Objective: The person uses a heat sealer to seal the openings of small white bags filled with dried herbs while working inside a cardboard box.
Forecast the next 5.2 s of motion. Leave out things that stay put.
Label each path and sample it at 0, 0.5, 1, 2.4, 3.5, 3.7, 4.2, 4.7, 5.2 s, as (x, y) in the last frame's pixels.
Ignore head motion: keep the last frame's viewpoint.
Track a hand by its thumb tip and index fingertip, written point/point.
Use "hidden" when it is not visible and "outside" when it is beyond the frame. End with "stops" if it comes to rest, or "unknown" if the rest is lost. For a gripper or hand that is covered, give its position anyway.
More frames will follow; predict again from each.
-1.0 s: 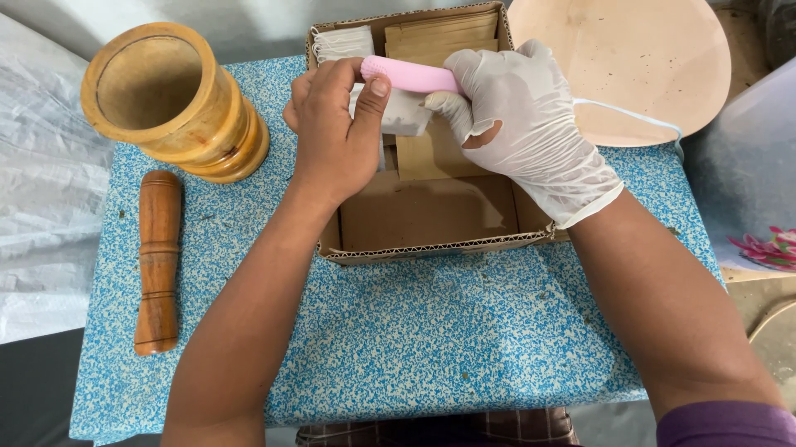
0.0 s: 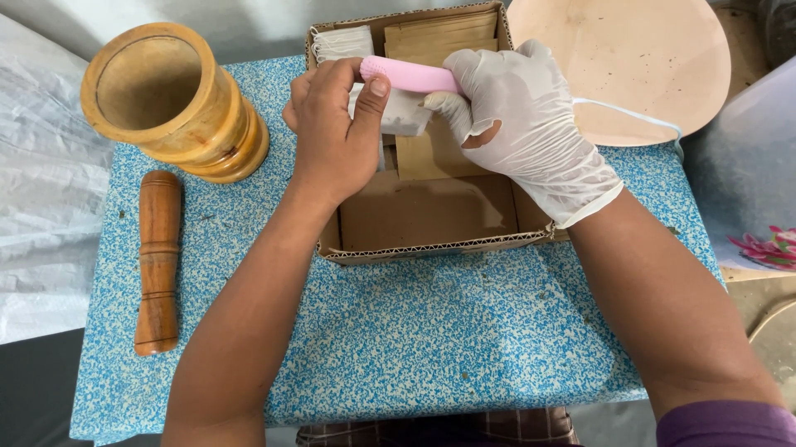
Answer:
pink heat sealer: (429, 78) (429, 78) (429, 79) (430, 79) (430, 79) (430, 79) (432, 79) (449, 80) (450, 81)
small white herb bag: (400, 112) (401, 112) (400, 111) (401, 112) (401, 112) (401, 112) (404, 113) (417, 118) (419, 121)
left hand: (381, 81)/(378, 80) (381, 79)/(381, 81) (382, 79)/(382, 81) (382, 80)/(381, 79) (382, 79)/(384, 81) (382, 80)/(382, 82) (385, 81)/(386, 79) (399, 93)/(399, 94) (402, 94)/(405, 88)
right hand: (432, 88)/(469, 93) (429, 90)/(469, 94) (431, 92)/(469, 95) (431, 89)/(470, 92) (430, 90)/(469, 95) (429, 90)/(470, 95) (429, 90)/(471, 96) (455, 89)/(497, 98) (459, 91)/(502, 98)

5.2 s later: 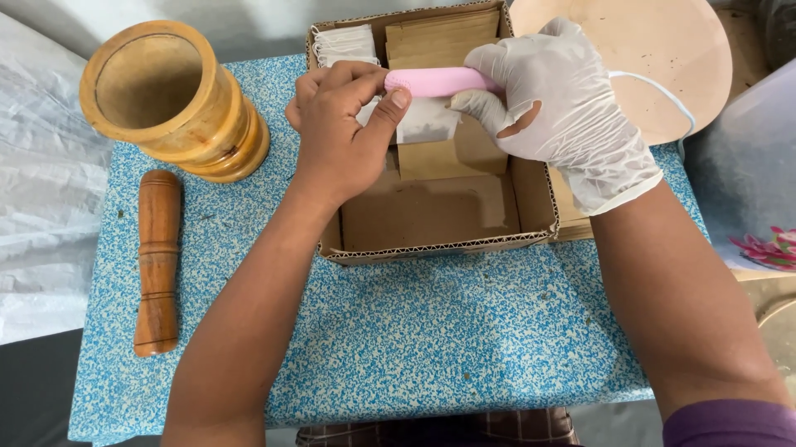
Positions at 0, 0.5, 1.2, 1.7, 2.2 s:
pink heat sealer: (453, 81) (456, 83) (459, 48) (459, 54) (460, 71)
small white herb bag: (422, 120) (426, 123) (432, 152) stops
left hand: (404, 93)/(407, 88) (407, 98)/(405, 93) (410, 97)/(397, 56) (409, 110)/(394, 56) (410, 112)/(403, 74)
right hand: (462, 91)/(505, 98) (467, 94)/(507, 100) (472, 82)/(470, 16) (462, 90)/(481, 40) (463, 97)/(484, 57)

